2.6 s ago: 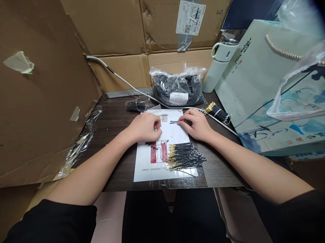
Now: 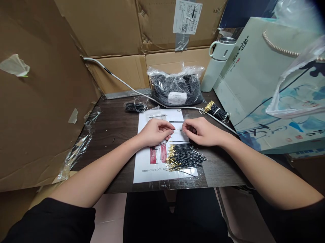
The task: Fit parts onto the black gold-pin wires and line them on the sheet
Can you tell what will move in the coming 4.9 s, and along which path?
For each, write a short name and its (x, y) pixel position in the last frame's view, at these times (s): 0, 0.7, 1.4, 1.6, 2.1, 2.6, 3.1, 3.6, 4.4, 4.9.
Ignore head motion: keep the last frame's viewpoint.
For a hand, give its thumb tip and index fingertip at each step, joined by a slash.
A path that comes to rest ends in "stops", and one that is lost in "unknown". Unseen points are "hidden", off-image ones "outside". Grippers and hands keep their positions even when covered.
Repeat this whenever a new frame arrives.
black gold-pin wire: (183, 130) (182, 131) (181, 131) (181, 130) (180, 130) (182, 133) (181, 137) (180, 137) (180, 137) (181, 133)
small black sleeve: (174, 130) (176, 130) (176, 131) (176, 130) (175, 130) (171, 129) (164, 138) (164, 138) hidden hidden
left hand: (174, 133)/(175, 131) (175, 133)/(176, 132) (175, 134)/(176, 132) (175, 134)/(176, 132) (176, 133)/(176, 132) (169, 131)/(171, 133) (156, 137)/(157, 139) (150, 148)/(153, 149) (166, 142)/(166, 142) (171, 136)/(169, 135)

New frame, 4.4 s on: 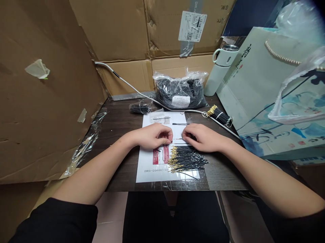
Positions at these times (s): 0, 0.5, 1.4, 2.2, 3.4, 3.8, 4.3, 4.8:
black gold-pin wire: (183, 139) (184, 135) (183, 134) (182, 133) (181, 131) (180, 127) stops
left hand: (170, 143)/(169, 143) (175, 137)/(173, 136) (175, 135)/(176, 136) (178, 137)/(178, 135) (175, 138)/(174, 134) (167, 146)/(162, 144) (160, 148)/(160, 147) (157, 150)/(158, 152)
right hand: (185, 138)/(187, 141) (186, 136)/(187, 138) (185, 134)/(185, 136) (184, 134)/(184, 135) (184, 131)/(185, 133) (181, 127)/(181, 127) (184, 134)/(186, 134) (187, 143)/(187, 145)

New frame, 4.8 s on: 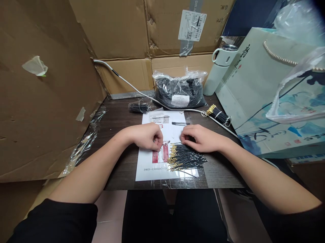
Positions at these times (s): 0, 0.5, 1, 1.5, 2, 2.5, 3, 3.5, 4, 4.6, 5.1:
black gold-pin wire: (182, 143) (181, 137) (182, 128) stops
left hand: (156, 149)/(158, 151) (169, 142)/(169, 140) (172, 132)/(172, 132) (173, 131)/(172, 131) (174, 132)/(172, 132) (174, 133)/(174, 133) stops
right hand: (186, 141)/(186, 144) (184, 135)/(183, 137) (186, 128)/(184, 130) (186, 130)/(185, 132) (185, 128)/(183, 131) stops

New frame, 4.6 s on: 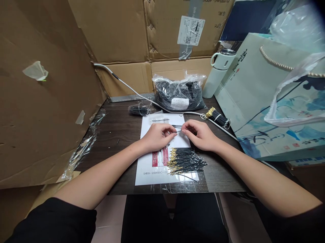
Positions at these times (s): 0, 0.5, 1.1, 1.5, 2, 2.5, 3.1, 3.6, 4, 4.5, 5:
black gold-pin wire: hidden hidden hidden hidden hidden hidden (182, 149) (181, 146) (182, 136) stops
left hand: (176, 135)/(176, 135) (176, 135)/(176, 135) (176, 135)/(176, 135) (176, 135)/(175, 134) (157, 143)/(161, 143) (154, 146)/(152, 144) (157, 150)/(157, 152) (169, 142)/(170, 139) (173, 138)/(174, 135) stops
right hand: (183, 131)/(183, 132) (183, 131)/(183, 132) (183, 131)/(184, 132) (184, 131)/(184, 132) (183, 130)/(182, 130) (182, 135)/(184, 136) (183, 147)/(183, 149) (184, 145)/(185, 148) (184, 137)/(184, 139) (185, 135)/(185, 137) (185, 135)/(185, 136)

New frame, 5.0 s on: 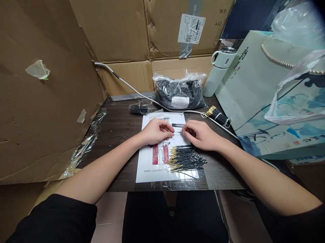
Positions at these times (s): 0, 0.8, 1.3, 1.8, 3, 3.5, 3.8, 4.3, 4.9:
left hand: (175, 136)/(174, 133) (175, 135)/(176, 135) (175, 136)/(177, 135) (177, 136)/(177, 134) (178, 133)/(177, 133) (178, 133)/(178, 134) (178, 134)/(178, 134) (157, 141)/(158, 143) (144, 138)/(142, 139)

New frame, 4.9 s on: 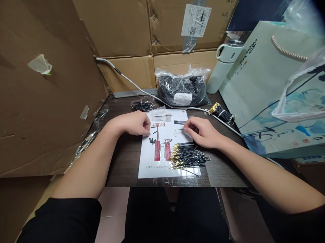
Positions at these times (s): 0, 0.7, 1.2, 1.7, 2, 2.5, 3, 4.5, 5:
left hand: (146, 135)/(144, 135) (124, 138)/(118, 135) (145, 133)/(146, 132) (178, 129)/(176, 128) (177, 129)/(176, 128) (178, 130)/(177, 128) (178, 130)/(179, 129) (176, 129)/(177, 128) (158, 133)/(160, 133)

